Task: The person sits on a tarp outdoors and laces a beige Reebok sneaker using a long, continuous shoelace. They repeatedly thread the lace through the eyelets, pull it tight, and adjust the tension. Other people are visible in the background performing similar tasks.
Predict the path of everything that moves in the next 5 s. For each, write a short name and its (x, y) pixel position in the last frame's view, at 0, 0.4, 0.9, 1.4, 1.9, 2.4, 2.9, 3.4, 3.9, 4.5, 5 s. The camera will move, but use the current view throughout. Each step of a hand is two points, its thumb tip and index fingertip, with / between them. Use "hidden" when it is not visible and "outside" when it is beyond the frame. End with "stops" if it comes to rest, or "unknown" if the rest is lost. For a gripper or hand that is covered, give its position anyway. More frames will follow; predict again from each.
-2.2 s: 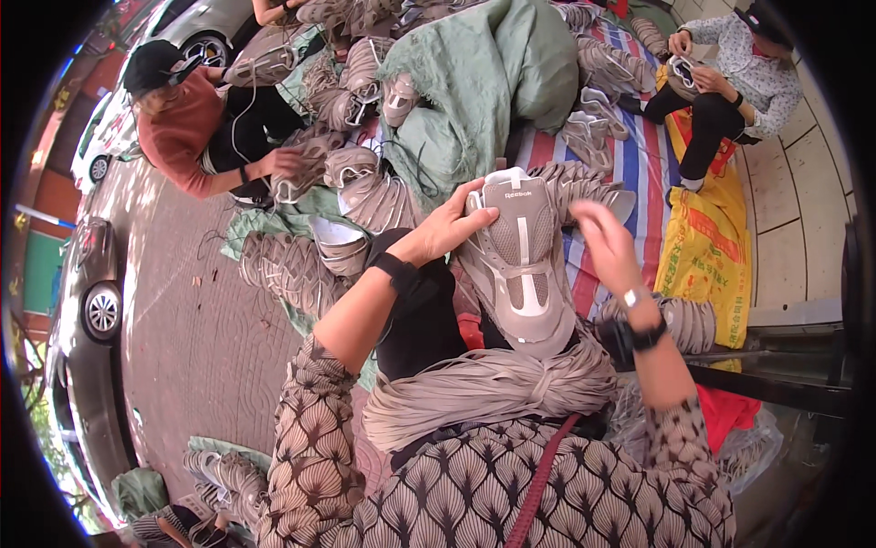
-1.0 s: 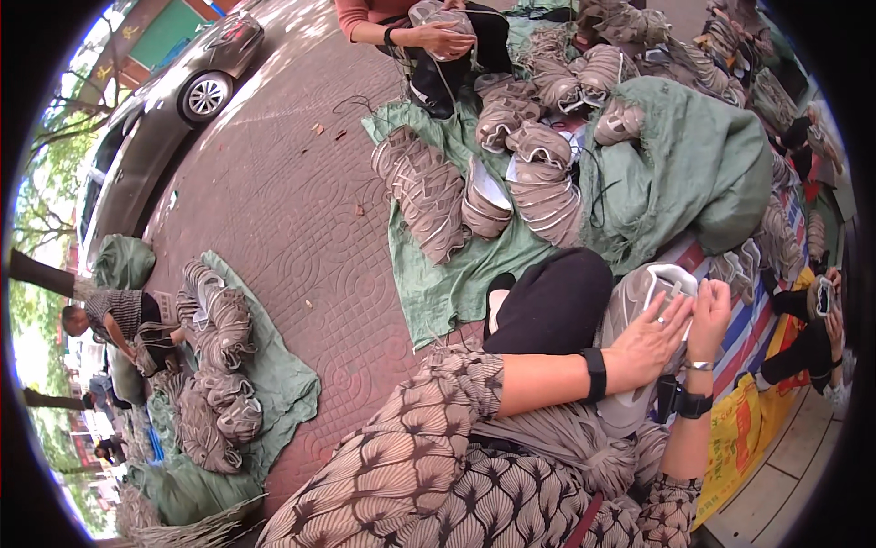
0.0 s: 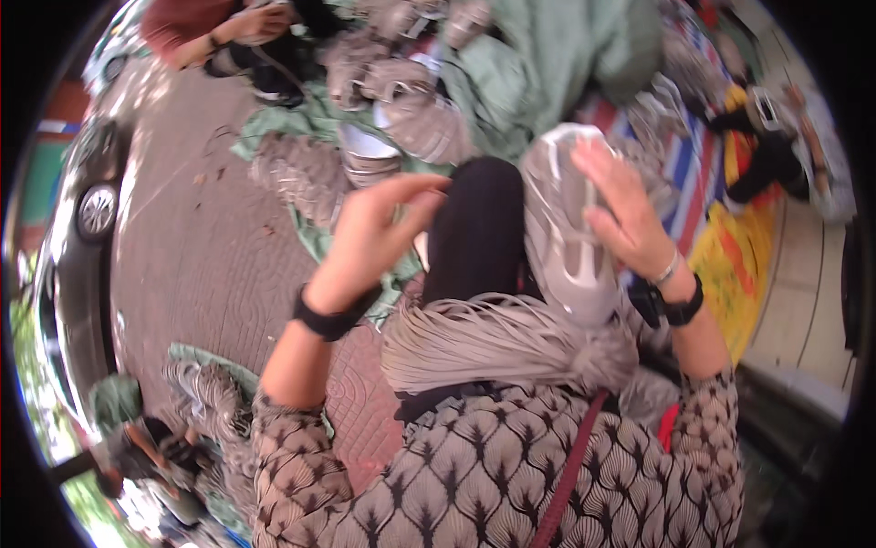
beige Reebok sneaker: (568, 226) (588, 220) stops
long beige shoelace: (575, 237) (575, 237) (495, 381) (595, 278) (637, 205) (616, 233) (535, 196) (553, 199) (559, 202) (588, 219) (567, 240)
left hand: (438, 198)/(449, 180) (491, 287)/(506, 269) (503, 376)/(491, 380) (305, 338)/(330, 366) (489, 249)/(505, 277) (597, 238)/(596, 252) (490, 187)/(500, 210) (530, 232)/(539, 236) (543, 246)/(539, 249) (588, 313)/(578, 297) (545, 244)/(560, 209)
right hand: (586, 225)/(574, 174) (586, 324)/(587, 317) (589, 430)/(562, 419) (846, 276)/(842, 274) (721, 225)/(718, 224) (795, 179)/(791, 170) (627, 320)/(616, 311) (713, 282)/(708, 280) (605, 338)/(602, 329) (617, 292)/(609, 274) (602, 240)/(609, 238)

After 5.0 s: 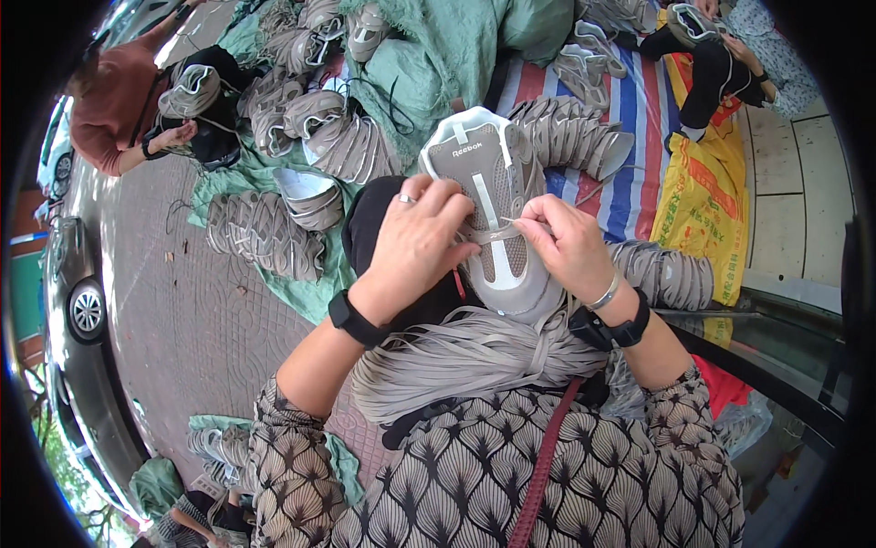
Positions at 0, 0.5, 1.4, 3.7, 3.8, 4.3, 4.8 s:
long beige shoelace: (504, 227) (499, 228) (502, 229) (426, 239) (451, 232) (475, 232) (477, 230)
left hand: (466, 247)/(467, 209) (451, 219)/(463, 204) (476, 238)/(477, 221) (209, 320)/(213, 321) (198, 324)/(203, 329) (158, 433)/(158, 429) (145, 423)/(149, 420)
right hand: (522, 225)/(529, 220) (522, 222)/(525, 218) (519, 226)/(522, 223) (589, 195)/(585, 160) (555, 209)/(547, 171) (668, 179)/(667, 174) (786, 196)/(783, 199)

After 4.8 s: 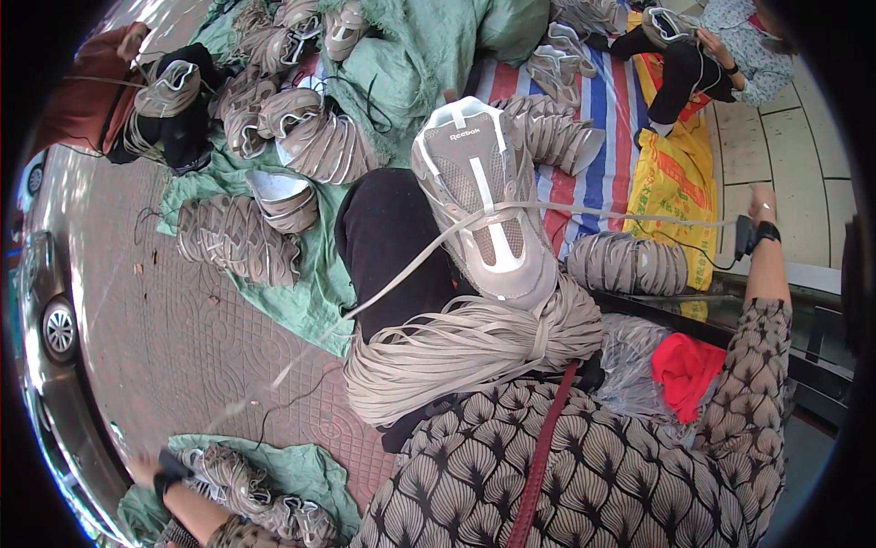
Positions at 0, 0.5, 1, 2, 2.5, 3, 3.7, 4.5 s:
long beige shoelace: (472, 219) (481, 217) (485, 215) (493, 215) (489, 213) (486, 216) (480, 216) (488, 212)
left hand: (126, 448)/(130, 445) (425, 220)/(430, 209) (427, 240)/(434, 233) (459, 224)/(450, 224) (458, 225)/(452, 220) (461, 234)/(458, 208) (454, 206)/(447, 207) (419, 110)/(419, 120)
right hand: (753, 182)/(749, 185) (555, 196)/(537, 176) (548, 195)/(534, 197) (523, 206)/(530, 210) (515, 202)/(524, 205) (508, 211)/(501, 191) (510, 214)/(510, 198) (461, 31)/(450, 45)

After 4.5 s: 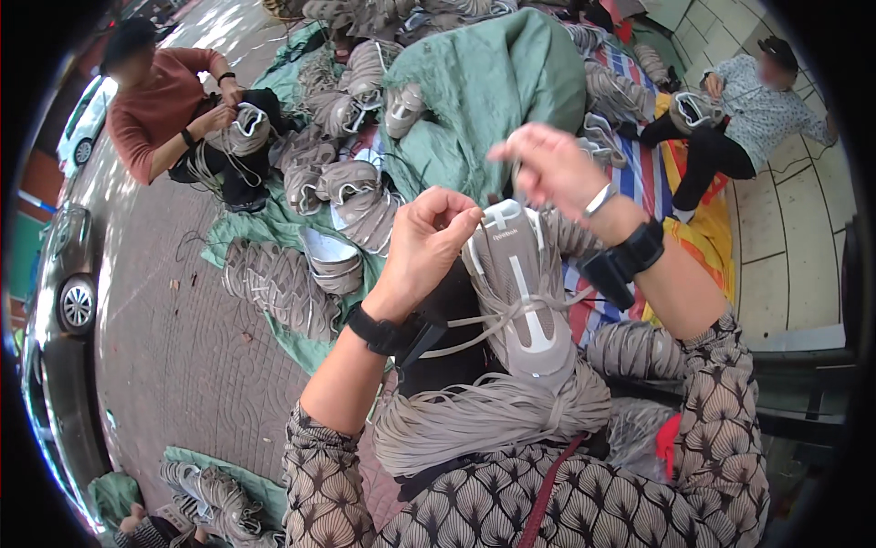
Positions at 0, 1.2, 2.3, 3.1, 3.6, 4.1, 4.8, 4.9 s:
beige Reebok sneaker: (524, 292) (524, 292) (539, 312) (525, 301) (520, 303) (523, 303) (527, 296) (532, 296)
long beige shoelace: (524, 304) (510, 308) (539, 284) (528, 301) (532, 304) (535, 306) (525, 314) (529, 314)
left hand: (477, 211)/(475, 219) outside/(385, 0) (537, 317)/(532, 312) (500, 323)/(503, 313) (487, 319)/(481, 311) (492, 311)/(494, 312) (529, 395)/(549, 347) (534, 394)/(555, 347)
right hand: (516, 139)/(506, 151) outside/(475, 17) (489, 209)/(487, 232) (529, 149)/(513, 170) (564, 130)/(544, 156) (582, 144)/(562, 168) (435, 67)/(418, 82) (456, 54)/(439, 66)

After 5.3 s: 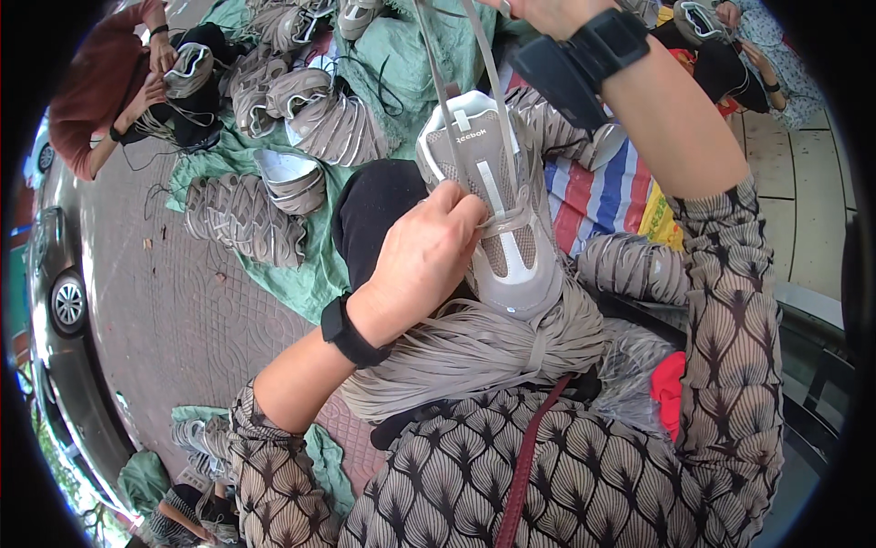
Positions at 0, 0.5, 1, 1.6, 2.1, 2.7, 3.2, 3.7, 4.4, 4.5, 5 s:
beige Reebok sneaker: (498, 212) (522, 219) (515, 213) (502, 209) (505, 212) (502, 212) (502, 204) (497, 221) stops
long beige shoelace: (506, 216) (505, 221) (491, 218) (502, 217) (500, 218) (500, 218) (509, 215) (491, 216) (479, 162) (445, 198) (503, 229)
left hand: (474, 234)/(479, 223) (468, 236)/(459, 234) (450, 222)/(460, 234) (473, 229)/(472, 243) (444, 219)/(462, 236) (449, 215)/(467, 230) (519, 251)/(500, 260) (469, 192)/(460, 170) (467, 37)/(520, 76) outside (103, 369)/(107, 356)
right hand: outside (484, 83)/(468, 120) (494, 85)/(476, 116) (537, 22)/(502, 47) (581, 16)/(537, 23) outside outside unknown

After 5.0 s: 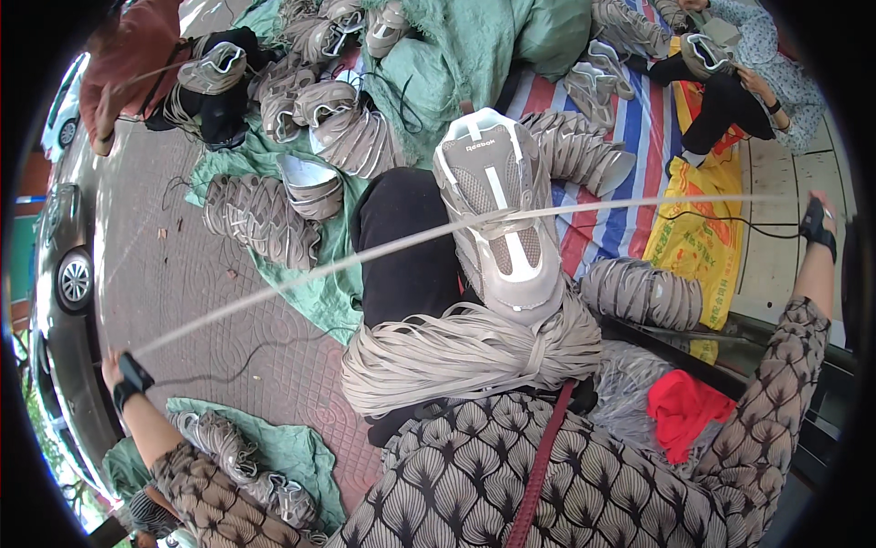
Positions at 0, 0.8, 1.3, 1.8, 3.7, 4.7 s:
long beige shoelace: (495, 218) (502, 224) (506, 223) (505, 224) (495, 229) (480, 173)
left hand: (119, 337)/(125, 326) (459, 241)/(445, 249) (474, 231)/(455, 241) (457, 236)/(463, 201) (472, 128)/(478, 142) outside
right hand: (819, 174)/(821, 182) (571, 222)/(560, 226) (555, 203)/(544, 213) (542, 200)/(538, 204) (513, 147)/(511, 144) (445, 87)/(462, 122)

